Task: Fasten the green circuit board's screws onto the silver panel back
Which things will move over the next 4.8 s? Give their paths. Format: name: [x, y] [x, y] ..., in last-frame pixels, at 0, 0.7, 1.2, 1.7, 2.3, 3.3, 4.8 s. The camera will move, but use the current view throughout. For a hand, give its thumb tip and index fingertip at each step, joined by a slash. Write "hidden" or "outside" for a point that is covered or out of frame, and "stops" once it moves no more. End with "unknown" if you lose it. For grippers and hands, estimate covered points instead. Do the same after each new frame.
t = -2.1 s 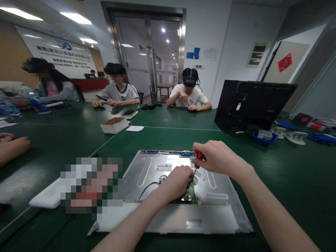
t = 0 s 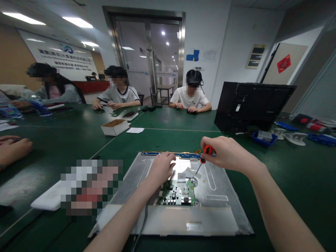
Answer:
orange and black screwdriver: [204, 158] [206, 157] [210, 161] [211, 162] [209, 162] [210, 163] [201, 185]
left hand: [173, 164]/[176, 163] [169, 171]/[172, 171] [189, 187]/[196, 189] [185, 192]/[195, 195] [188, 202]/[196, 204] [191, 207]/[196, 206] [192, 206]/[194, 205]
right hand: [204, 156]/[206, 152] [207, 154]/[207, 150] [211, 159]/[210, 153] [212, 161]/[211, 155] [210, 161]/[210, 156] [212, 162]/[211, 156] [204, 183]/[201, 179]

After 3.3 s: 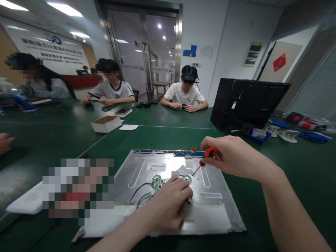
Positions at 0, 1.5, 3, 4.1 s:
orange and black screwdriver: [204, 161] [193, 185] stops
right hand: [205, 161]/[204, 154] [196, 182]/[194, 179] [193, 184]/[192, 179] [191, 184]/[192, 179]

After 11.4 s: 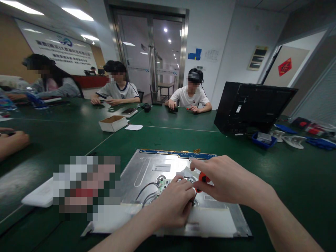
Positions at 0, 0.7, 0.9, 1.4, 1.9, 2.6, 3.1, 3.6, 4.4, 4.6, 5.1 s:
right hand: [198, 183]/[193, 175] [198, 187]/[191, 179] [203, 189]/[193, 182] [200, 188]/[190, 179] [196, 185]/[190, 175] [197, 185]/[194, 180] [197, 184]/[193, 177] [201, 184]/[195, 178] [199, 187]/[197, 180] [203, 188]/[201, 185] [203, 190]/[201, 187]

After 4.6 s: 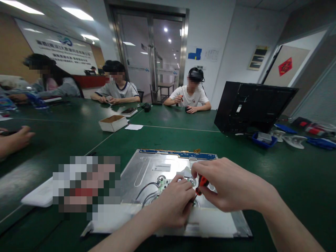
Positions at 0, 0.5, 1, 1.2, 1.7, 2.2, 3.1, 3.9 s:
right hand: [203, 188]/[201, 186] [203, 190]/[201, 187] [202, 189]/[197, 184] [201, 184]/[195, 179] [204, 186]/[196, 180] [204, 187]/[196, 181] [197, 182]/[194, 175] [201, 186]/[193, 179]

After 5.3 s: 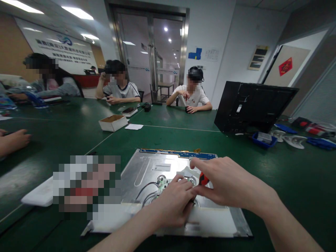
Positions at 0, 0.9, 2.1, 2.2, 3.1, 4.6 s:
right hand: [196, 186]/[194, 175] [196, 181]/[197, 177] [194, 177]/[201, 178] [199, 179]/[198, 177] [200, 189]/[196, 181] [199, 182]/[196, 177]

